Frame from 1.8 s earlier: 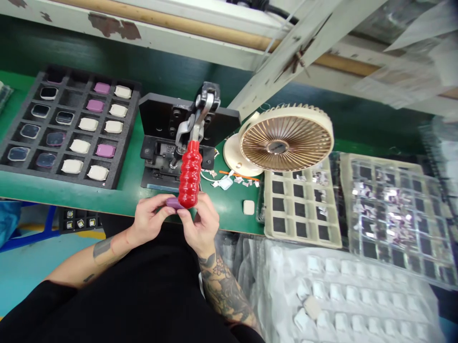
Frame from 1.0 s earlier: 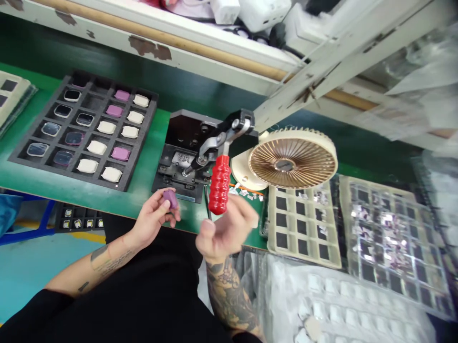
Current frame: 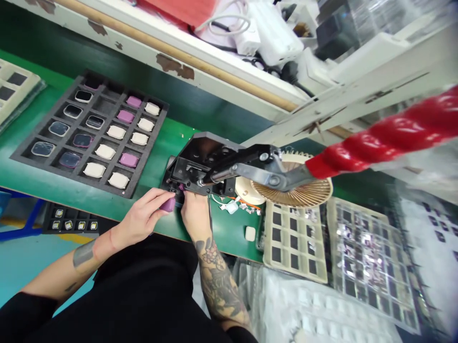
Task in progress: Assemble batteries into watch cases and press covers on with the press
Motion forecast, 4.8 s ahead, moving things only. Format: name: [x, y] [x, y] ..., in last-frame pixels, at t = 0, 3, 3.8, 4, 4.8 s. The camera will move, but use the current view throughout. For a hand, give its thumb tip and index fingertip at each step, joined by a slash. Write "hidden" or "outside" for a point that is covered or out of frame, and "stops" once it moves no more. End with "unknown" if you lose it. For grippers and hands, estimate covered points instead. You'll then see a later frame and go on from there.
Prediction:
purple watch case with cover: [182, 189] [115, 92] stops
cream watch case: [94, 121] [137, 171] [191, 218] [191, 217] [193, 214]
left hand: [165, 209]/[177, 194] [153, 187]/[142, 165] [195, 225]/[196, 207] [194, 225]/[196, 207] [193, 212]/[193, 204]
right hand: [189, 196]/[180, 184] [230, 246]/[228, 233] [210, 228]/[211, 224] [211, 227]/[210, 223] [223, 226]/[220, 222]

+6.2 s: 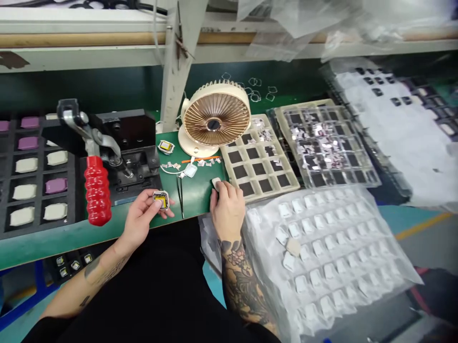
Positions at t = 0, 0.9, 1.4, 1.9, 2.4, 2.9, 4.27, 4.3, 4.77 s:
cream watch case: [161, 200] [141, 205] [146, 212] [156, 210] [171, 210] [176, 209] [137, 203] [137, 202] [119, 205]
cream watch cover: [216, 183] [143, 201] [148, 210] [156, 206] [171, 206] [175, 206] [139, 202] [139, 201] [122, 204]
clear tray of white parts: [326, 255] [326, 255] [326, 255] [326, 255] [326, 255] [385, 254] [285, 218] stops
left hand: [162, 199]/[164, 196] [142, 209]/[145, 189] [147, 213]/[154, 200] [154, 209]/[154, 200] [173, 211]/[169, 202] [183, 210]/[176, 200] [145, 204]/[146, 196] [143, 204]/[144, 195] [126, 206]/[129, 194]
right hand: [216, 191]/[216, 181] [153, 210]/[140, 204] [155, 208]/[151, 207] [161, 218]/[165, 203] [300, 249]/[300, 241] [295, 180]/[289, 173] [155, 206]/[150, 201] [153, 208]/[148, 202] [131, 212]/[122, 183]

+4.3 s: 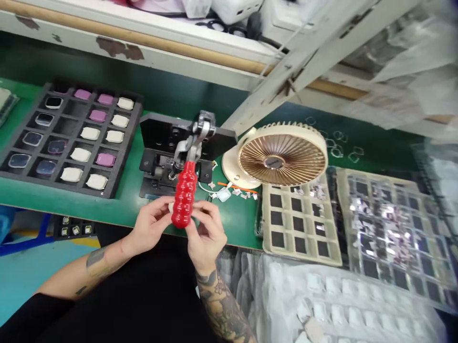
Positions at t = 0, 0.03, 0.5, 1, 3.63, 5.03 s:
black tweezers: [206, 215] [206, 215] [206, 215] [206, 215] [206, 215] [202, 232]
cream watch case: [172, 207] [171, 206] [153, 201] [138, 207] hidden hidden
cream watch cover: [172, 206] [171, 205] [153, 200] [137, 205] hidden hidden
purple watch case: [57, 146] [57, 146] [57, 146] [57, 146] hidden [171, 213]
left hand: [180, 212]/[181, 204] [178, 211]/[179, 202] [161, 205]/[163, 194] [143, 211]/[146, 194] [62, 147]/[66, 145] [174, 217]/[175, 200]
right hand: [186, 217]/[186, 211] [184, 218]/[183, 211] [188, 223]/[204, 197] unknown

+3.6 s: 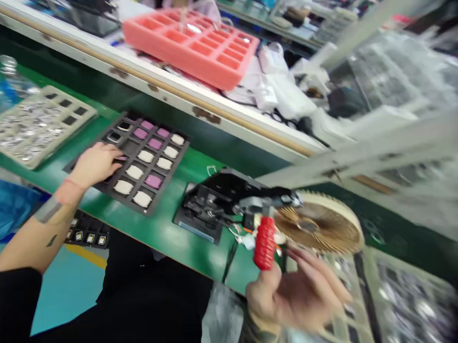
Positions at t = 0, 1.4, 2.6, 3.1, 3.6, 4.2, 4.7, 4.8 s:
black tweezers: [230, 260] [239, 280] [315, 312] [285, 274] [222, 243] stops
purple watch case: hidden [204, 249] hidden [203, 251] [210, 246] [215, 255] stops
left hand: [120, 160]/[120, 158] [210, 255]/[209, 237] [210, 248]/[207, 233] [210, 255]/[206, 246] [217, 252]/[210, 241] [217, 260]/[218, 257] [215, 261]/[216, 259] [215, 260]/[216, 260]
right hand: [261, 255]/[292, 257] [221, 265]/[225, 262] [295, 296]/[292, 298] [281, 260]/[282, 251] [241, 258]/[241, 246] [254, 258]/[247, 256] [228, 258]/[223, 256] [225, 259]/[221, 255]

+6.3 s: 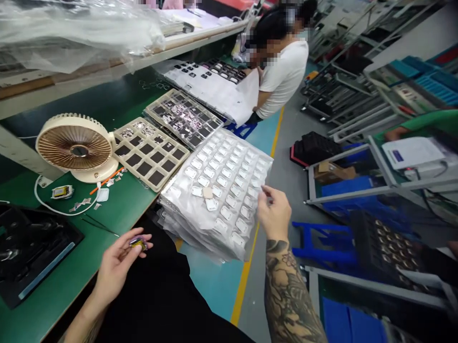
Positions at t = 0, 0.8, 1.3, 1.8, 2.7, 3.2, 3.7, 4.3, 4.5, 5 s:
purple watch case: [139, 244] [195, 247] [195, 251] [194, 251] [182, 264] [29, 306] outside [31, 287] [28, 289] [16, 293]
purple watch cover: hidden hidden hidden hidden [313, 236] [61, 274] [12, 297] [39, 265] [37, 266] [37, 270]
left hand: [142, 245]/[140, 233] [202, 243]/[195, 241] [205, 246]/[192, 249] [204, 243]/[194, 250] [199, 264]/[190, 274] [66, 287]/[65, 251] outside/[18, 274] [39, 269]/[48, 246] [38, 269]/[47, 247] outside/[20, 266]
right hand: [259, 193]/[257, 189] [252, 209]/[248, 200] [249, 183]/[251, 180] [249, 183]/[252, 178] [331, 237]/[307, 237] [66, 261]/[71, 278] [54, 274]/[69, 278] [46, 271]/[33, 263] [48, 273]/[26, 269] [62, 270]/[23, 273]

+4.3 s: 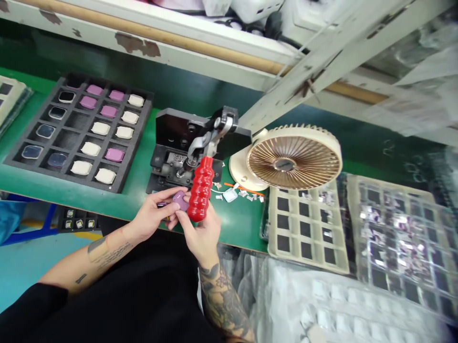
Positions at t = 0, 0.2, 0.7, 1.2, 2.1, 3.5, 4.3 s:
red press lever handle: [200, 190] [200, 190] [200, 190] [200, 190] [200, 190] [233, 204] [242, 57]
purple watch case: [165, 203] [162, 201] [166, 204] [167, 205] [178, 209] [160, 200] [153, 190]
purple watch cover: [180, 200] [178, 198] [182, 207] [168, 204] [179, 208] [161, 199] [153, 189]
left hand: [181, 205]/[186, 190] [181, 204]/[185, 189] [161, 193]/[178, 190] [170, 204]/[178, 186] [179, 208]/[181, 208] [163, 207]/[164, 194] [151, 198]/[158, 183]
right hand: [180, 210]/[184, 198] [177, 210]/[178, 196] [184, 221]/[185, 206] [181, 217]/[186, 202] [189, 212]/[185, 205] [174, 220]/[180, 166] [182, 190]/[173, 176]

